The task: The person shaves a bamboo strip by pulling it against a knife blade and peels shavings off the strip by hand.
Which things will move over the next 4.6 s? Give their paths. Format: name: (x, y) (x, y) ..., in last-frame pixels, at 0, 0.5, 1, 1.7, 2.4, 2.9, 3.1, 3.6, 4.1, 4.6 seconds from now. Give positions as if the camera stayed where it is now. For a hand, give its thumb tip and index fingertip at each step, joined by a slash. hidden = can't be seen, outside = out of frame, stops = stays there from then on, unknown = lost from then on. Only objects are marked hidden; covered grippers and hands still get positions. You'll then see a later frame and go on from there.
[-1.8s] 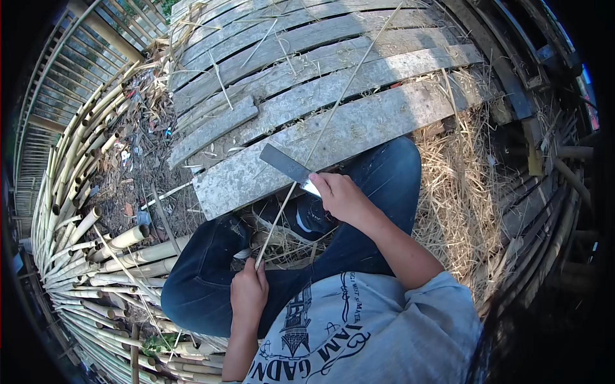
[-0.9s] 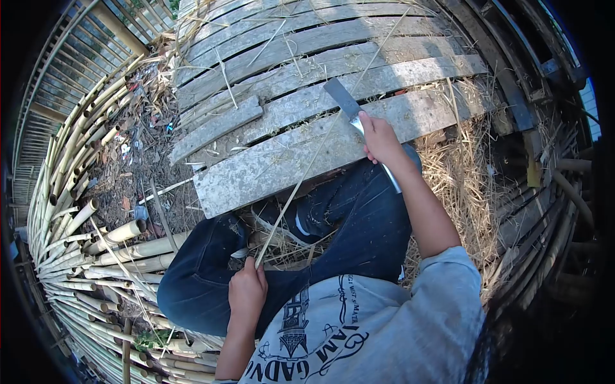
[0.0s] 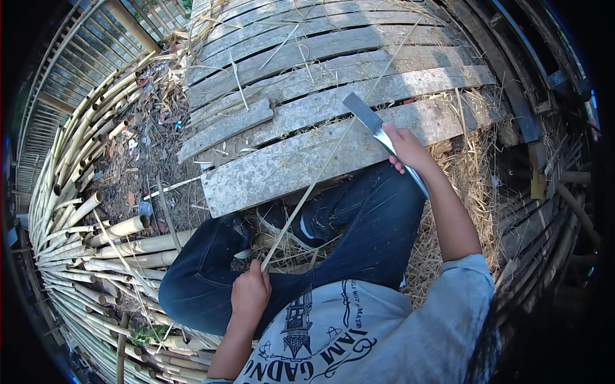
steel knife with rectangular blade: (381, 133) (368, 141) (370, 151) (359, 160) (369, 147) (349, 177) (365, 149) (336, 189) (309, 219) (303, 217)
long thin bamboo strip: (339, 142) (338, 135) (342, 140) (341, 140) (342, 145) (332, 145) (335, 144) (324, 151) (321, 150) (312, 152)
left hand: (265, 269)/(258, 270) (264, 268)/(258, 271) (266, 268)/(259, 271) (266, 268)/(260, 272) (265, 270)/(256, 272) (264, 267)/(257, 270) (264, 267)/(257, 271) (262, 266)/(256, 271) (259, 264)/(252, 269) (253, 244)/(247, 249)
right hand: (384, 125)/(381, 144) (371, 134)/(367, 154) (371, 145)/(369, 161) (363, 154)/(356, 169) (366, 145)/(372, 158) (349, 175)/(356, 190) (362, 147)/(369, 164) (328, 195)/(335, 204) (310, 222)/(318, 231) (301, 219)/(302, 231)

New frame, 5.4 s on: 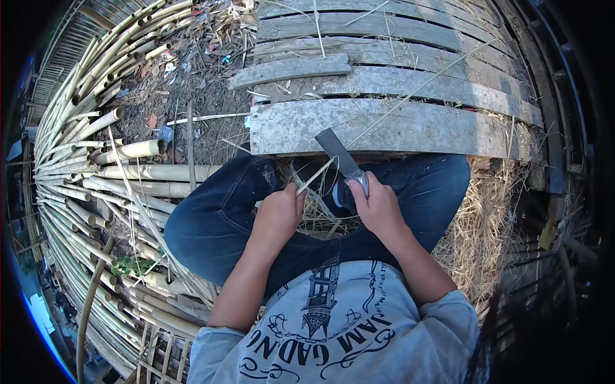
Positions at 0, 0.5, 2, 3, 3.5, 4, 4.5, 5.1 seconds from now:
steel knife with rectangular blade: (354, 175) (366, 170) (377, 161) (387, 157) (372, 175) (364, 179) (357, 183) (359, 181)
long thin bamboo strip: (389, 112) (390, 112) (378, 107) (385, 109) (388, 110) (381, 108) stops
left hand: (303, 191)/(294, 197) (306, 187)/(297, 192) (289, 185)/(286, 183) (300, 185)/(301, 174) (297, 186)/(298, 175) (300, 183)/(299, 172) stops
right hand: (353, 180)/(355, 185) (366, 169)/(360, 187) (371, 164)/(367, 173) (385, 156)/(379, 171) (366, 182)/(365, 189) (355, 188)/(356, 194) (346, 196)/(350, 201) (349, 193)/(353, 200)

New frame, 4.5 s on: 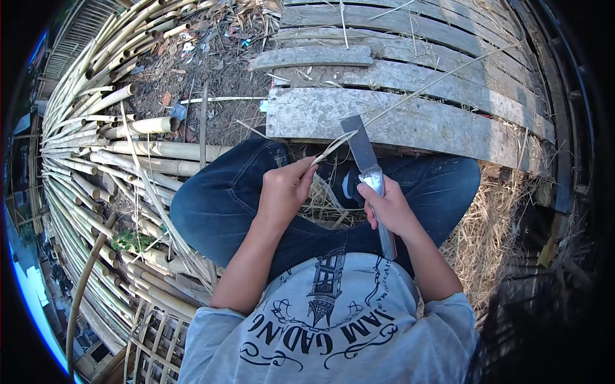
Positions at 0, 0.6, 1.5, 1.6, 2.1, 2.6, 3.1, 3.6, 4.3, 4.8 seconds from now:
long thin bamboo strip: (399, 104) (400, 102) (397, 104) (396, 104) (392, 104) (388, 103) (388, 105) (385, 108) (383, 109) (377, 111)
right hand: (359, 185)/(362, 191) (363, 182)/(366, 190) (359, 182)/(362, 194) (364, 181)/(367, 197) (365, 180)/(367, 198) (356, 178)/(361, 195) (354, 182)/(360, 199) (356, 186)/(364, 200) (346, 185)/(356, 202) (355, 180)/(357, 202)

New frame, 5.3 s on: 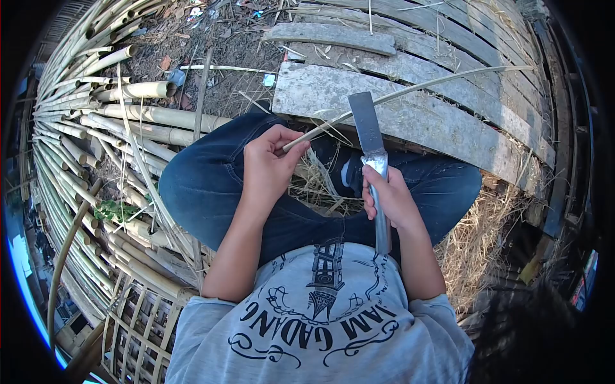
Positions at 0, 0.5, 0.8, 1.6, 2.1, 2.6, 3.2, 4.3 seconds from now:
steel knife with rectangular blade: (375, 158) (381, 172) (375, 172) (374, 172) (381, 166) (361, 175) (397, 181) (404, 179)
long thin bamboo strip: (392, 96) (402, 102) (400, 102) (394, 106) (392, 116) (417, 130) stops
left hand: (304, 145)/(304, 137) (319, 148)/(315, 140) (319, 151)/(315, 142) (323, 150)/(319, 141) (328, 154)/(319, 149) (341, 183)/(339, 194) (348, 174)/(337, 182) (354, 176)/(341, 180)
right hand: (363, 166)/(366, 185) (361, 191)/(367, 201) (354, 194)/(366, 204) (355, 203)/(367, 204) (360, 184)/(366, 189) (366, 194)/(372, 179) (403, 195)/(408, 183) (392, 184)/(410, 182)

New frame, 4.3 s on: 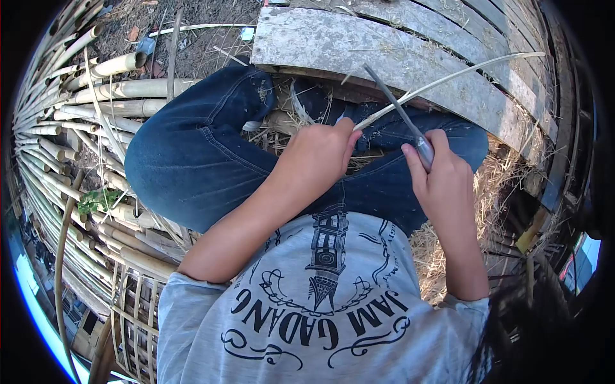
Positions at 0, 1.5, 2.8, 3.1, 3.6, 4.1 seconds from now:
steel knife with rectangular blade: (420, 141) (495, 123) (434, 110) (408, 133) (394, 141) (415, 127)
long thin bamboo strip: (432, 84) (426, 92) (419, 99) (417, 93) (414, 99) (412, 97)
left hand: (358, 136)/(343, 139) (349, 143)/(334, 143) (348, 152)/(333, 153) (357, 143)/(340, 145) stops
right hand: (407, 146)/(426, 145) (483, 133)/(490, 141) (433, 124)/(445, 128) (403, 143)/(415, 143) (393, 156)/(405, 152) (415, 138)/(427, 135)

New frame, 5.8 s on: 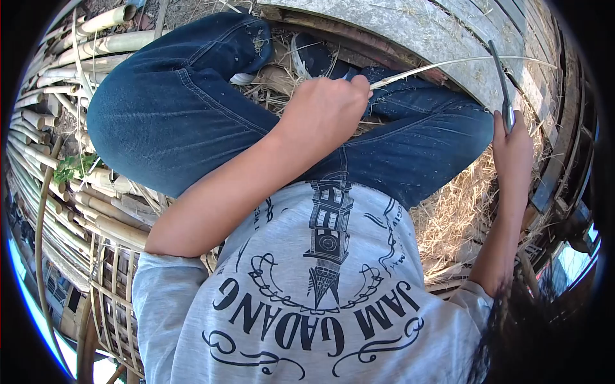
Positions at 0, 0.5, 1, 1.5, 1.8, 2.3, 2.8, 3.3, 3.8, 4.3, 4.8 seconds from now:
steel knife with rectangular blade: (506, 104) (493, 101) (407, 110) (394, 118) (392, 135) (404, 147) (410, 156) (412, 151) (393, 132) (401, 138) (458, 139)
long thin bamboo strip: (442, 63) (446, 68) (473, 73) (471, 74) (463, 80) (463, 91) (463, 97) (460, 85) (460, 90) (468, 96) (461, 79)
left hand: (363, 100)/(346, 100) (364, 101)/(346, 103) (378, 110)/(361, 129) (371, 121)/(353, 135) (366, 132)/(345, 151) (367, 146)/(346, 165) (368, 152)/(346, 169) (362, 139)/(339, 159) (361, 142)/(338, 161) (367, 147)/(342, 166) (356, 135)/(330, 156)
right hand: (498, 111)/(504, 125) (483, 113)/(489, 118) (400, 128)/(413, 114) (389, 128)/(398, 133) (382, 145)/(403, 149) (391, 160)/(418, 158) (398, 170)/(426, 166) (398, 164)/(424, 162) (382, 148)/(412, 143) (386, 153)/(418, 149) (450, 141)/(451, 156)

